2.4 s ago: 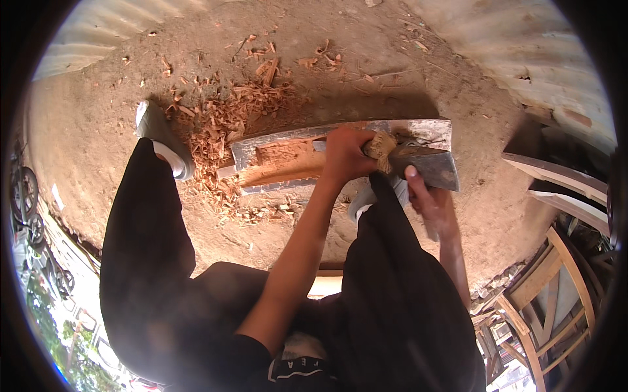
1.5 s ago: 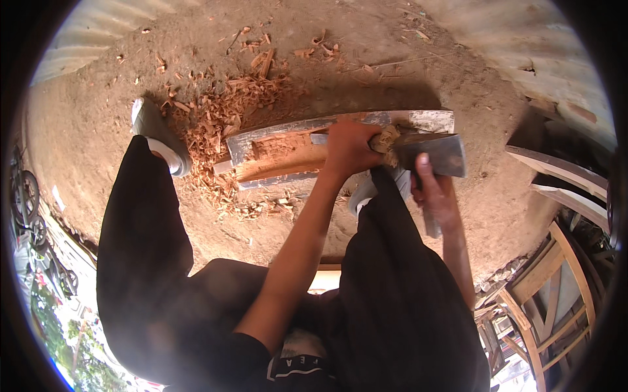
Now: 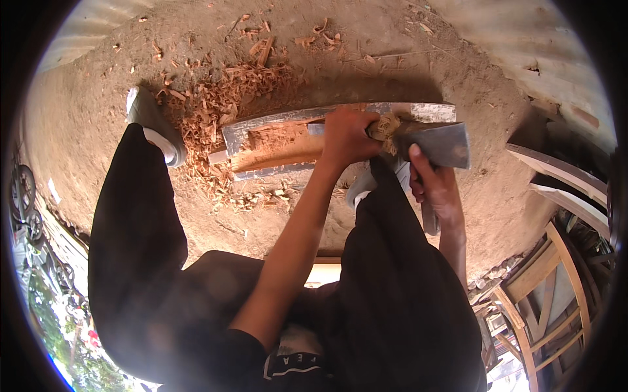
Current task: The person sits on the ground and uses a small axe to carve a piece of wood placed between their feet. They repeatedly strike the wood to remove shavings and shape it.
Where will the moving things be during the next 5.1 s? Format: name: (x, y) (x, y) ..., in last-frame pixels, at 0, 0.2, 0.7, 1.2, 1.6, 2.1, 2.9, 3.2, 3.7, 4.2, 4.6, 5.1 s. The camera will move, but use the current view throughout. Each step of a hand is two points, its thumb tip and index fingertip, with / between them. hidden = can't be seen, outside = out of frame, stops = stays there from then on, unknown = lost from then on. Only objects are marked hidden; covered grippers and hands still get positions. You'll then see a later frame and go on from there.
small steel axe: (434, 149) (424, 150) (450, 158) (445, 154) (431, 150) (447, 151) (452, 142) (433, 139) (453, 150) (439, 147) (456, 153) (449, 150)
right hand: (412, 145)/(411, 167) (407, 147)/(404, 158) (424, 142)/(420, 170) (421, 141)/(417, 172) (414, 140)/(412, 166) (417, 137)/(415, 166) (419, 135)/(423, 169) (410, 132)/(417, 161) (415, 141)/(417, 166) (416, 139)/(417, 167) (444, 147)/(430, 165) (427, 142)/(424, 164)

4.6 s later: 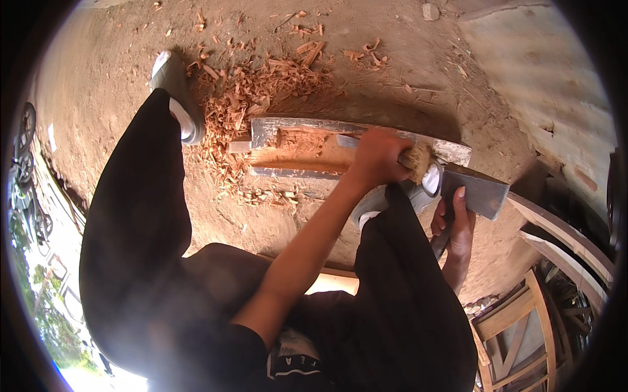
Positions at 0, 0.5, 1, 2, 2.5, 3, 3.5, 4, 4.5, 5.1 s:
small steel axe: (471, 193) (466, 189) (454, 189) (457, 182) (433, 170) (435, 164) (437, 154) (435, 148) stops
chisel with frayed wooden handle: (402, 157) (406, 157) (401, 155) (390, 145) (380, 149) (382, 160) (267, 145) (266, 160) (277, 162) (315, 169)
hollowed wooden beam with peeling paint: (356, 150) (356, 150) (356, 150) (356, 150) (356, 150) (356, 150) (367, 138) (364, 138) (365, 142) (368, 150)
left hand: (407, 166)/(408, 152) (411, 164)/(411, 153) (410, 160)/(409, 148) (399, 151)/(397, 139) (382, 152)/(386, 136) (397, 166)/(393, 149) (287, 143)/(282, 132) (284, 152)/(287, 143) (297, 160)/(297, 153) (333, 168)/(329, 143)
right hand: (463, 186)/(445, 199) (448, 178)/(439, 197) (434, 179)/(430, 200) (425, 169)/(420, 184) (414, 165)/(415, 179) (420, 162)/(419, 184) (418, 154)/(414, 158) (417, 153)/(410, 150) (418, 150)/(409, 152) (415, 149)/(409, 155)

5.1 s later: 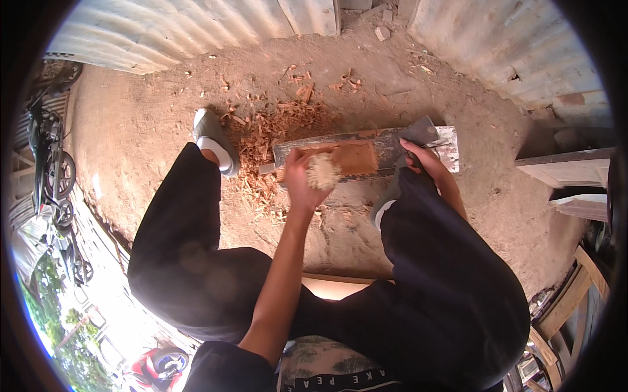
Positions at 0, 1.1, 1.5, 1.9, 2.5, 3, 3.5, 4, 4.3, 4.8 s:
small steel axe: (418, 134) (425, 140) (422, 139) (416, 139) (374, 147) (447, 138) (430, 131) (400, 136) (409, 136) (446, 129)
chisel with frayed wooden handle: (322, 169) (348, 139) (340, 151) (342, 155) (342, 170) (385, 201) (343, 151) (347, 157) (381, 198) (349, 144)
left hand: (336, 166)/(328, 147) (367, 130)/(362, 139) (359, 150)/(358, 146) (363, 156)/(361, 150) (371, 170)/(372, 152) (393, 200)/(390, 193) (361, 147)/(362, 150) (370, 158)/(371, 150) (395, 194)/(393, 185) (375, 143)/(367, 139)
right hand: (403, 141)/(403, 151) (410, 141)/(418, 166) (408, 144)/(414, 165) (399, 147)/(406, 164) (373, 169)/(385, 165) (431, 144)/(433, 158) (412, 140)/(416, 155) (374, 148)/(381, 143) (391, 149)/(391, 141) (431, 134)/(438, 155)

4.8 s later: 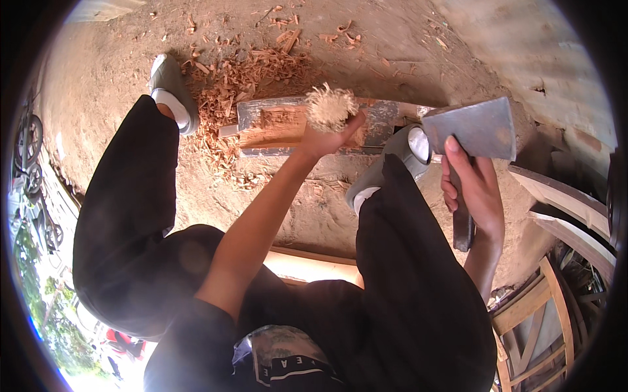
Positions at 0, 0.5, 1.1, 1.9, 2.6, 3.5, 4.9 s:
small steel axe: (469, 132) (463, 115) (435, 133) (462, 114) (429, 95) (458, 115) (452, 119)
chisel with frayed wooden handle: (334, 112) (350, 116) (374, 170) (330, 118) (331, 138) (322, 118) (324, 117)
left hand: (367, 117)/(357, 109) (378, 124)/(372, 114) (391, 178)/(394, 164) (358, 128)/(351, 117) (359, 147)/(362, 128) (347, 120)/(338, 121) (351, 116)/(343, 120)
right hand: (450, 134)/(448, 159) (438, 122)/(438, 155) (409, 152)/(411, 145) (416, 132)/(411, 125) (375, 138)/(377, 133) (437, 135)/(433, 155) (433, 138)/(432, 163)

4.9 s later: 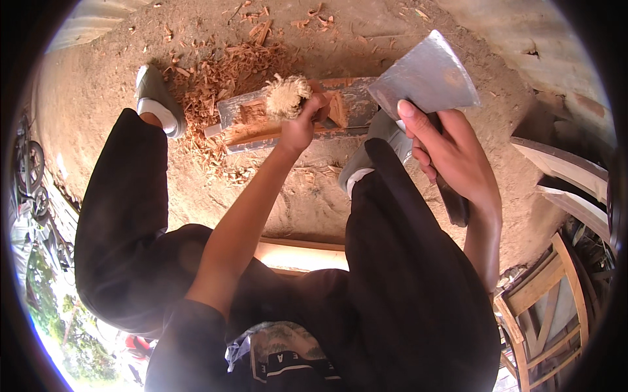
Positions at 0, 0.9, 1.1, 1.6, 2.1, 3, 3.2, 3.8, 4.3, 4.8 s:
small steel axe: (425, 82) (383, 77) (428, 81) (418, 77) (419, 80) (502, 173) (447, 141) (467, 146) (492, 137) (430, 136)
chisel with frayed wooden handle: (297, 103) (343, 173) (354, 180) (301, 107) (307, 126) (377, 136) (378, 133) (391, 129) (392, 123) (379, 115)
left hand: (325, 98)/(318, 103) (353, 165)/(353, 157) (365, 174)/(366, 165) (326, 80)/(321, 100) (327, 97)/(325, 112) (397, 133)/(380, 129) (394, 132)/(377, 125) (399, 132)/(393, 119) (398, 131)/(391, 116) (385, 126)/(382, 111)
right hand: (404, 104)/(411, 135) (361, 109)/(382, 130) (408, 101)/(417, 134) (398, 99)/(412, 143) (396, 106)/(402, 135) (458, 187)/(456, 155) (424, 161)/(425, 150) (465, 172)/(454, 155) (459, 154)/(451, 144) (408, 155)/(418, 134)

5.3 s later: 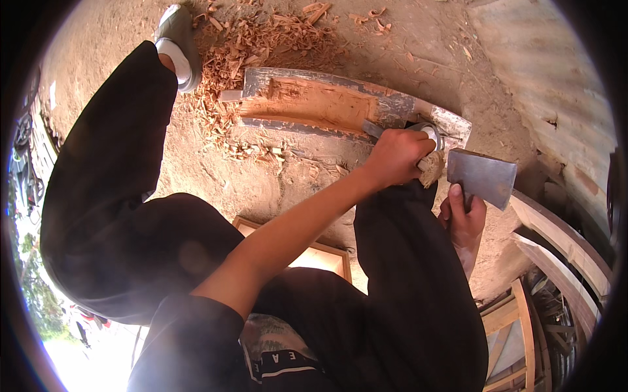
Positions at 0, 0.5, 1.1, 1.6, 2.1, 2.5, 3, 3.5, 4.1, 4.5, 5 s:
small steel axe: (481, 178) (499, 189) (475, 185) (486, 190) (476, 183) (458, 174) (481, 190) (460, 171) (495, 187) (478, 172) (480, 162)
chisel with frayed wooden handle: (417, 160) (414, 143) stops
left hand: (415, 163)/(430, 151) (427, 151)/(424, 141) (420, 147)/(418, 139) (426, 149)/(417, 140) (417, 148)/(414, 137) (416, 151)/(413, 139) (415, 152)/(418, 138) (409, 154)/(407, 140) (410, 155)/(410, 141) (416, 153)/(417, 138) (414, 153)/(417, 138)
right hand: (455, 180)/(449, 195) (461, 187)/(462, 185) (429, 182)/(435, 170) (437, 176)/(444, 167) (437, 180)/(443, 169) (435, 171)/(439, 164) (439, 183)/(442, 177) (433, 178)/(434, 177) (486, 189)/(463, 187) (455, 190)/(453, 181) (449, 191)/(445, 201)

